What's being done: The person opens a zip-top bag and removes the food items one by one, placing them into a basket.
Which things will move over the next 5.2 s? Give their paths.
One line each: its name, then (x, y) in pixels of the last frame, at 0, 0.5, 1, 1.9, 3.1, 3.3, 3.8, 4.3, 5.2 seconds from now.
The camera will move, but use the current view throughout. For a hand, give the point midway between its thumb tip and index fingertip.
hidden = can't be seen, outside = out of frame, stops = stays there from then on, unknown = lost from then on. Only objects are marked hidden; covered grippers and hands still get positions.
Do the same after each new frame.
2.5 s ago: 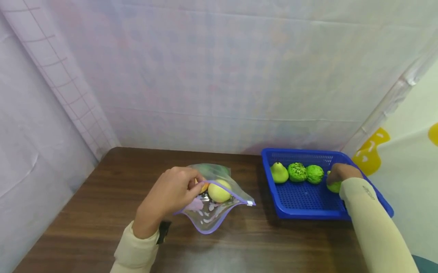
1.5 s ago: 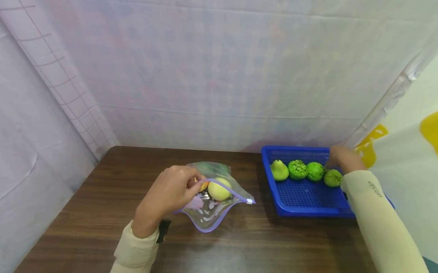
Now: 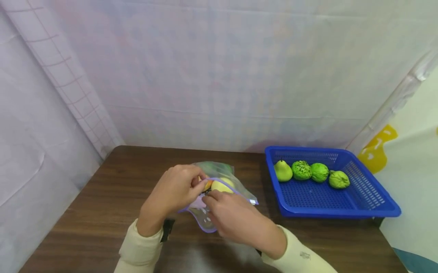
pale yellow round pear: (222, 186) (222, 186) (219, 187) (215, 188) (214, 193) (213, 195) (209, 199) (208, 202) (222, 212)
right hand: (206, 208) (203, 195) (208, 193) (211, 193) (213, 200) (212, 202) (210, 200) (207, 200) (218, 216)

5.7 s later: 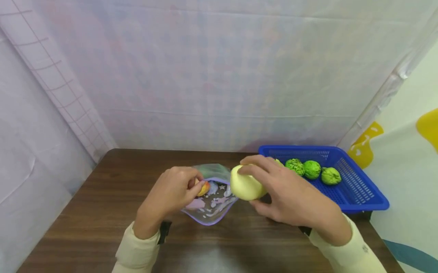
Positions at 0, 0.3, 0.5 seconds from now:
pale yellow round pear: (246, 183) (264, 168) (272, 163)
right hand: (243, 188) (261, 171) (265, 165)

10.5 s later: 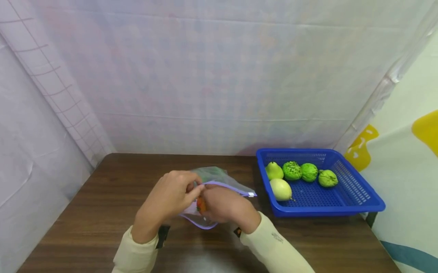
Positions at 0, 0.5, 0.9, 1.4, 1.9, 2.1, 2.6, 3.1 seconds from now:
red-orange streaked fruit: (202, 205) (204, 210) (207, 211) (224, 198) (244, 181) (244, 177) (264, 164) (290, 165)
right hand: (201, 207) (198, 208) (203, 211) (218, 202) (237, 187) (239, 182) (257, 166) (284, 166)

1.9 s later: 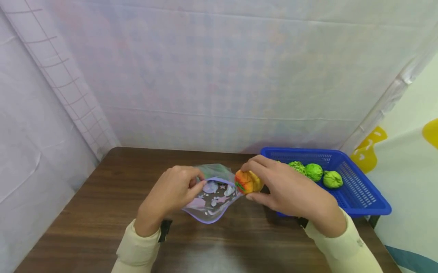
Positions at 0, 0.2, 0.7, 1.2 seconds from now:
red-orange streaked fruit: (248, 181) (248, 177) (268, 164) (295, 166)
right hand: (241, 186) (243, 181) (262, 166) (288, 166)

